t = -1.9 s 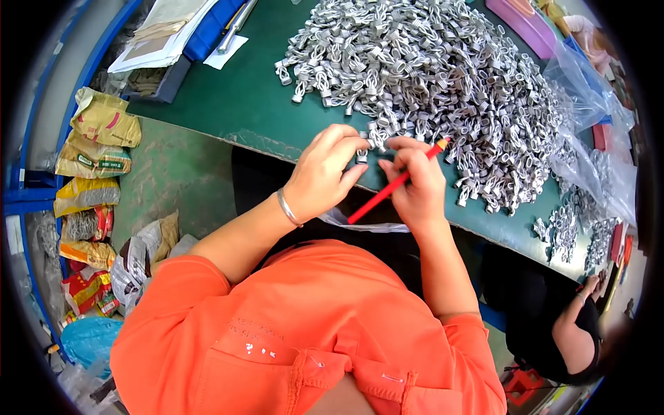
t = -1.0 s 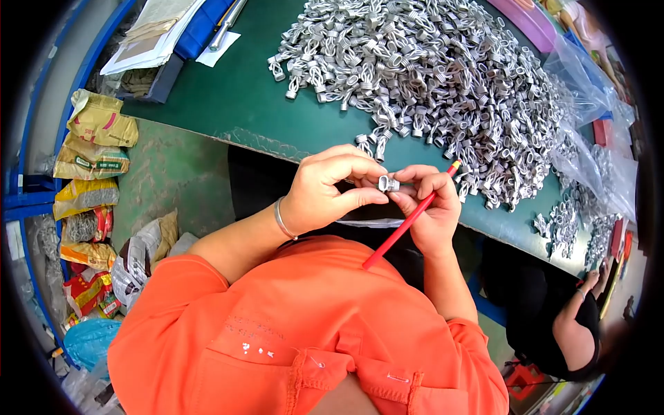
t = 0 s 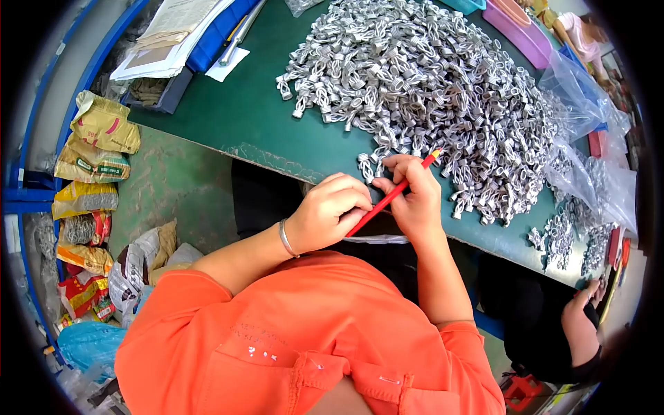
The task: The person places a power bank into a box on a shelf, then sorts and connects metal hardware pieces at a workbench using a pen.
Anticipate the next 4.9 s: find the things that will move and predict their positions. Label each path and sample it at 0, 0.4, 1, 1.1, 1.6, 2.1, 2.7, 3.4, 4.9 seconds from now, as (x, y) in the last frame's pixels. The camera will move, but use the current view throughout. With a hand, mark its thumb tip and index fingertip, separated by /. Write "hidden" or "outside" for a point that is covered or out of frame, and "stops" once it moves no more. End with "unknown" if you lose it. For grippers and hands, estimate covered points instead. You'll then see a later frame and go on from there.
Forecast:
red pen: (393, 194) (420, 229) (414, 237) (414, 238) (402, 242) (384, 209) (413, 237) (400, 169) (409, 237)
silver knot-shaped metal piece: hidden (393, 186) (389, 201) (390, 202) (376, 214) hidden hidden hidden hidden
silver knot-shaped metal piece: (366, 167) (366, 167) (366, 167) (366, 167) (366, 167) (366, 167) (377, 199) hidden hidden
left hand: (361, 212)/(364, 208) (369, 196)/(373, 163) (374, 206)/(378, 190) (371, 207)/(374, 191) (362, 221)/(366, 202) (348, 211)/(350, 201) (363, 206)/(370, 186) (357, 197)/(362, 191) (366, 215)/(370, 201)
right hand: (380, 178)/(400, 179) (409, 191)/(428, 197) (402, 208)/(426, 209) (402, 212)/(427, 215) (387, 217)/(407, 220) (370, 192)/(388, 191) (397, 201)/(417, 205) (389, 152)/(404, 150) (393, 222)/(419, 220)

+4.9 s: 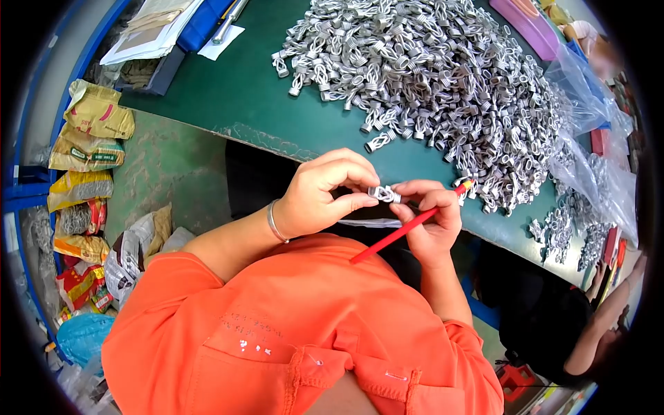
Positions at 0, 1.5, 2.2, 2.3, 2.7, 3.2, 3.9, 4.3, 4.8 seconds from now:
silver knot-shaped metal piece: (380, 141) (386, 180) (387, 184) (388, 186) (391, 185) (389, 194) (392, 186) stops
left hand: (366, 200)/(371, 184) (366, 185)/(372, 164) (365, 188)/(372, 172) (364, 188)/(371, 171) (364, 188)/(370, 173) (369, 206)/(372, 189) (372, 202)/(382, 189) (373, 200)/(379, 189) (371, 195)/(375, 183)
right hand: (394, 207)/(422, 207) (405, 186)/(425, 191) (409, 185)/(427, 190) (408, 187)/(428, 192) (401, 200)/(432, 201) (400, 199)/(424, 203) (396, 191)/(415, 197) stops

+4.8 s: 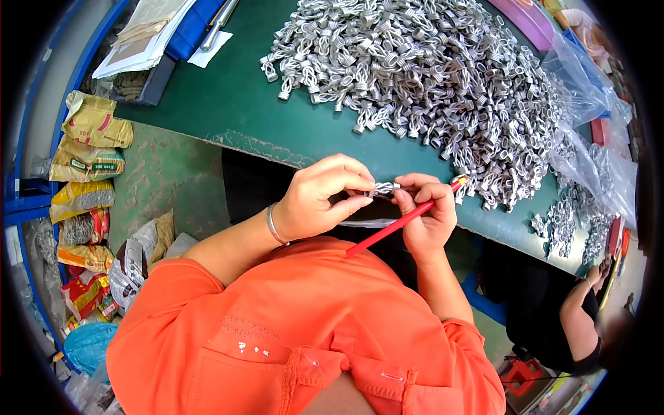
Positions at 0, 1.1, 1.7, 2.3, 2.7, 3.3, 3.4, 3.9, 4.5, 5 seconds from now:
red pen: (406, 219) (410, 223) (408, 218) (408, 219) (409, 218) (408, 216) (408, 216) (407, 226) (426, 189) outside
silver knot-shaped metal piece: (384, 189) (385, 193) (385, 193) (383, 194) (383, 194) (383, 192) (383, 192) (384, 190) (406, 161) hidden
left hand: (364, 198)/(368, 186) (371, 199)/(372, 188) (368, 201)/(369, 188) (369, 203)/(367, 190) (369, 205)/(367, 192) (367, 205)/(367, 194) (367, 207)/(368, 195) (365, 178)/(364, 174) (358, 153)/(355, 154) (356, 151)/(353, 151)
right hand: (396, 192)/(415, 198) (397, 200)/(417, 205) (392, 199)/(418, 203) (392, 200)/(418, 200) (392, 199)/(418, 198) (393, 197)/(417, 196) (393, 197)/(418, 196) (391, 198)/(410, 200) (418, 162)/(438, 164) outside

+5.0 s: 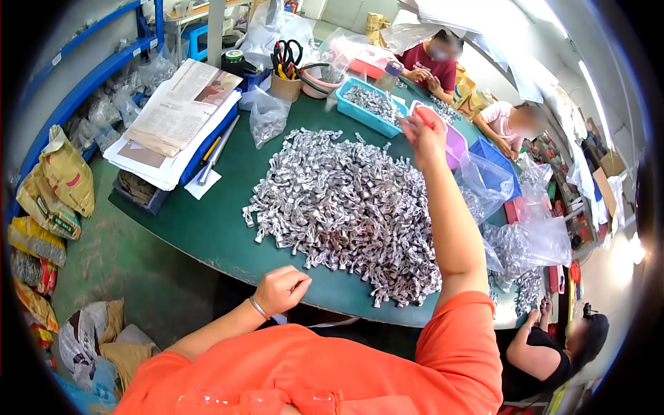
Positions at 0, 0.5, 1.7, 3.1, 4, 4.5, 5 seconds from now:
red pen: (425, 118) (367, 262) (360, 284) (357, 321) (356, 323) (355, 296) (357, 318)
silver knot-shaped metal piece: hidden hidden (348, 277) (348, 277) (348, 277) (348, 277) (340, 300)
left hand: (308, 280)/(306, 280) (303, 257)/(299, 229) (315, 286)/(318, 284) (327, 301)/(330, 291) (325, 308)/(328, 298) (320, 316)/(324, 306) (324, 301)/(329, 294)
right hand: (414, 115)/(417, 114) (351, 242)/(365, 238) (360, 272)/(365, 266) (349, 302)/(360, 301) (345, 311)/(364, 308) (358, 285)/(363, 284) (347, 303)/(363, 302)

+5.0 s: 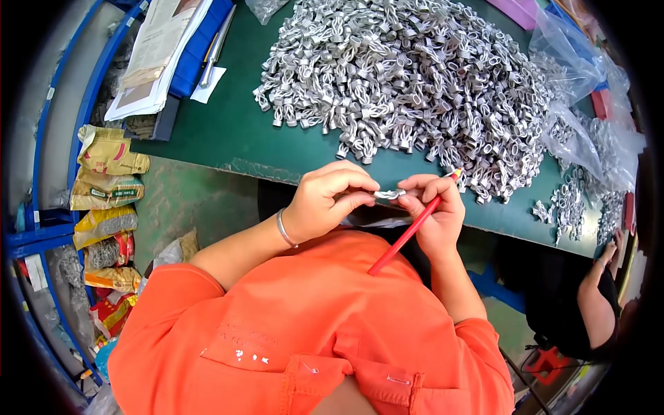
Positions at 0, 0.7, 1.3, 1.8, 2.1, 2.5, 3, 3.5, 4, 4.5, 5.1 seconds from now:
red pen: (415, 223) (414, 189) (413, 218) (408, 216) (419, 224) (416, 181) (422, 228) (415, 233) (402, 175) (408, 218) (413, 186)
silver knot-shaped metal piece: hidden hidden (381, 183) (383, 188) (378, 210) hidden hidden hidden hidden hidden hidden
silver knot-shaped metal piece: hidden hidden hidden hidden hidden (414, 149) (391, 185) (382, 206) hidden hidden hidden
silver knot-shaped metal piece: hidden hidden hidden hidden hidden hidden hidden hidden (391, 145) (385, 183) hidden
left hand: (366, 197)/(372, 185) (363, 216)/(366, 204) (368, 194)/(371, 169) (369, 199)/(370, 182) (365, 214)/(371, 201) (367, 212)/(374, 204) (370, 190)/(377, 168) (366, 216)/(371, 203) (359, 221)/(362, 208) (370, 188)/(378, 171) (360, 220)/(367, 210)
right hand: (400, 198)/(424, 198) (406, 171)/(418, 170) (401, 179)/(420, 185) (394, 196)/(418, 192) (402, 208)/(428, 210) (413, 164)/(424, 161) (410, 188)/(428, 190) (400, 210)/(428, 209) (397, 150)/(409, 145) (399, 191)/(421, 191) (406, 171)/(420, 171)

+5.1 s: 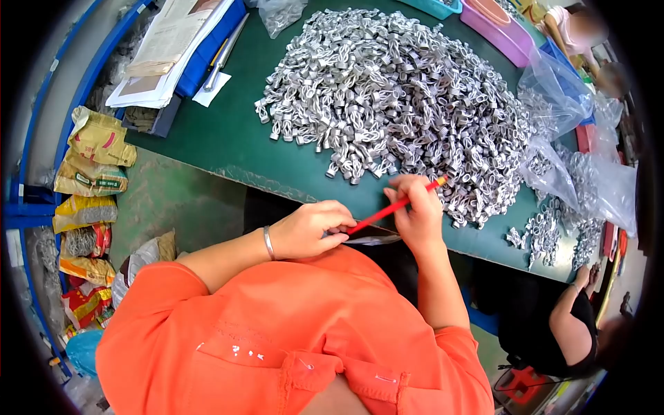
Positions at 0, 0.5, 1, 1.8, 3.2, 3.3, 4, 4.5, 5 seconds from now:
red pen: (395, 206) (401, 219) (392, 243) (396, 199) (390, 184) (399, 194) (401, 228) (408, 230) (412, 245)
silver knot-shaped metal piece: hidden (379, 188) (368, 210) hidden hidden hidden hidden hidden hidden
silver knot-shaped metal piece: hidden hidden hidden hidden hidden hidden (381, 202) (360, 228) hidden
silver knot-shaped metal piece: hidden hidden hidden hidden hidden hidden (397, 183) (397, 183) (392, 206)
left hand: (344, 235)/(351, 226) (350, 212)/(355, 190) (351, 216)/(357, 201) (340, 218)/(344, 209) (348, 191)/(358, 170) (357, 195)/(368, 176) (365, 204)/(368, 191) (352, 235)/(354, 232) (360, 217)/(368, 203)
right hand: (390, 192)/(403, 194) (394, 187)/(407, 197) (380, 218)/(401, 218) (394, 180)/(400, 179) (387, 171)/(403, 175) (399, 177)/(414, 185) (396, 206)/(414, 208) (406, 210)/(419, 218) (409, 210)/(423, 215)

